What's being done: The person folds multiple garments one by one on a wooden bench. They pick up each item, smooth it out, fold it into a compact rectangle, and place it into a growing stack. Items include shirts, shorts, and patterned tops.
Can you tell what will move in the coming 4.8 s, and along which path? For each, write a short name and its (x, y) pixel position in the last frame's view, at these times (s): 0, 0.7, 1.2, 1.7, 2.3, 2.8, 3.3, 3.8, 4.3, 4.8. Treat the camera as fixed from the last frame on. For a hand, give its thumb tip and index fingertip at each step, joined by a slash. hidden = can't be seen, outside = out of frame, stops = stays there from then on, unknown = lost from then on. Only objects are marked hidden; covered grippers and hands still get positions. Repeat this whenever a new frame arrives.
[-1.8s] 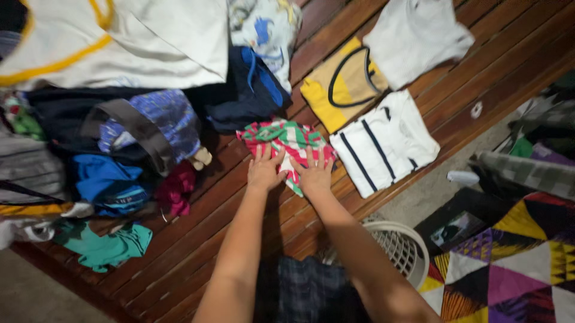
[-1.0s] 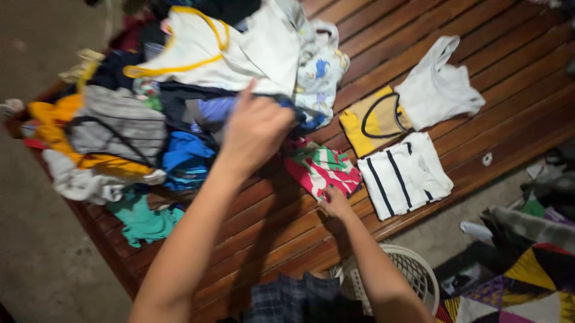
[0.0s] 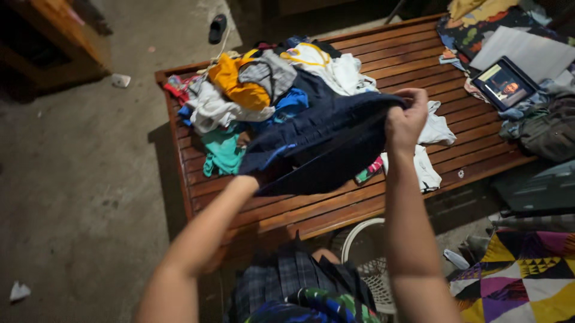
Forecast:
navy blue drawstring shorts: (322, 145) (304, 164) (324, 151) (307, 156) (326, 155) (311, 176) (309, 184) (302, 191) (296, 171) (301, 174)
left hand: (293, 151)/(298, 136) (259, 194)/(253, 184) (242, 152)/(244, 155) (243, 145)/(252, 132) (270, 132)/(272, 124) (259, 219)/(250, 208) (285, 225)/(272, 217) (274, 225)/(262, 209) (272, 169)/(265, 162) (282, 177)/(270, 173)
right hand: (391, 106)/(394, 92) (389, 118)/(376, 106) (412, 127)/(410, 111) (382, 141)/(382, 130) (375, 176)/(379, 170) (309, 252)/(312, 243) (346, 211)/(363, 205) (342, 218)/(348, 207) (309, 160)/(315, 149) (324, 176)/(328, 165)

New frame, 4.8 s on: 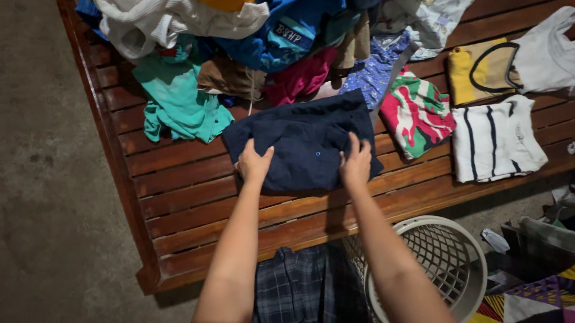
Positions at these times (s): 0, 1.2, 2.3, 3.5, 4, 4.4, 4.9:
navy blue drawstring shorts: (304, 145) (276, 153) (401, 146) (438, 107) (443, 116) stops
blue patterned briefs with gray waistband: (377, 67) (377, 67) (377, 67) (407, 64) (419, 122) (407, 217) (446, 308)
left hand: (273, 150)/(252, 140) (240, 171)/(212, 156) (366, 117)/(378, 121) (392, 71)/(397, 59) (473, 91)/(528, 61) (355, 241)/(339, 214) (462, 302)/(421, 267)
right hand: (343, 155)/(353, 136) (305, 150)/(302, 146) (432, 164)/(441, 142) (423, 144)/(438, 120) (445, 130)/(450, 119) (514, 246)/(495, 174) unknown

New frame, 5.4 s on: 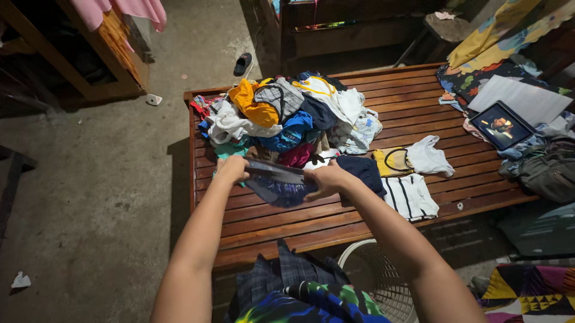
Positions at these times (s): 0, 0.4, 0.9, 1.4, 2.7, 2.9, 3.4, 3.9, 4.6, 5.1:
blue patterned briefs with gray waistband: (280, 184) (284, 165) (291, 174) (296, 174) (311, 189) (309, 191) (290, 201) (289, 193) (293, 195) (293, 201)
left hand: (248, 177)/(247, 170) (250, 169)/(247, 169) (258, 170)/(254, 168) (257, 177)/(261, 172) (280, 210)/(285, 202) (289, 225)/(292, 216) (275, 230)/(274, 225) (270, 204)/(268, 202) (277, 182)/(276, 167) (279, 210)/(281, 205)
right hand: (311, 199)/(307, 178) (319, 177)/(322, 172) (326, 168)/(328, 167) (337, 173)/(336, 170) (329, 158)/(330, 152) (303, 162)/(300, 149) (311, 223)/(307, 217) (315, 223)/(311, 216) (310, 217)/(308, 212) (309, 218)/(308, 213)

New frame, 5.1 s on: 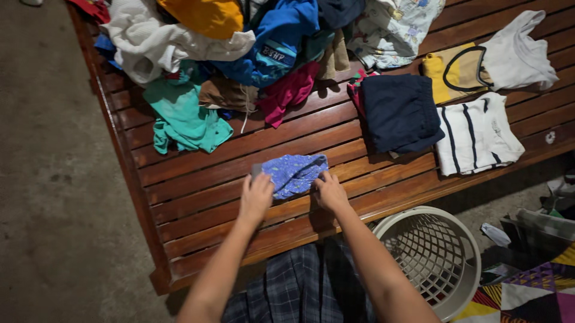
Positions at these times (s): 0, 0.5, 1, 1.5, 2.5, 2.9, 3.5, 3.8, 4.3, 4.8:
blue patterned briefs with gray waistband: (291, 175) (291, 174) (273, 171) (271, 170) (379, 262) (497, 235) outside outside outside outside
left hand: (270, 191)/(272, 184) (294, 196)/(289, 174) (267, 175)/(260, 165) (267, 178)/(253, 175) (340, 193)/(335, 180) (424, 190)/(411, 168) (561, 150)/(564, 133) (552, 139)/(556, 125) (507, 135)/(511, 122) (465, 154)/(457, 148)
right hand: (316, 195)/(314, 187) (323, 174)/(329, 171) (267, 186)/(268, 181) (271, 188)/(274, 166) (411, 185)/(359, 172) (438, 199)/(430, 185) outside (569, 162)/outside (510, 153)/(519, 155) (509, 170)/(522, 169)

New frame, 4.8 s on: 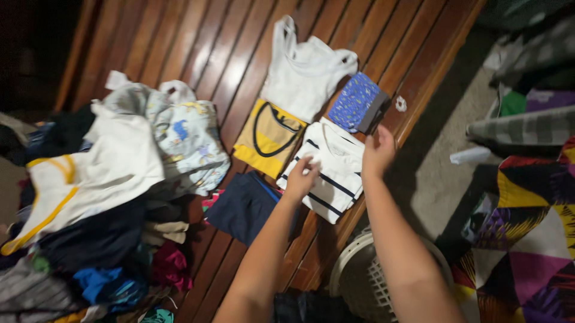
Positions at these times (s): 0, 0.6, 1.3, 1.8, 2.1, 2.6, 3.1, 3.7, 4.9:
gray striped top with black trim: (36, 289) (36, 289) (36, 289) (36, 289) (36, 289) (36, 289) (36, 289) (0, 283) outside
left hand: (318, 168)/(313, 159) outside/(234, 298) outside outside outside outside outside (17, 281)/(41, 273) outside
right hand: (369, 138)/(379, 128) (298, 282)/(302, 271) outside outside outside outside outside outside outside

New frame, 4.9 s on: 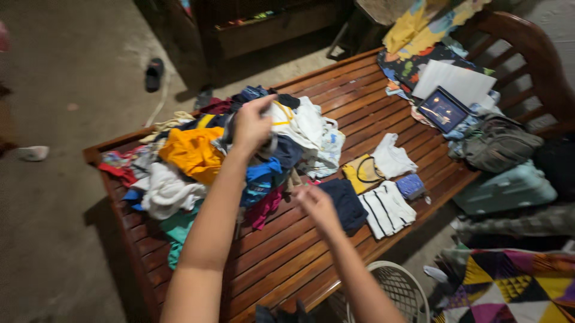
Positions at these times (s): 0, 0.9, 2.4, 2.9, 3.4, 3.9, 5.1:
gray striped top with black trim: (247, 136) (310, 294) (324, 283) (317, 317) outside outside (264, 320)
left hand: (264, 118)/(269, 99) (273, 280)/(300, 228) (245, 286)/(255, 268) outside/(249, 313) (305, 296)/(300, 290) outside outside
right hand: (300, 196)/(296, 194) (360, 194)/(354, 183) (356, 207)/(352, 188) (352, 233)/(336, 217) (315, 294)/(308, 264) (306, 286)/(300, 262) (369, 267)/(363, 263)

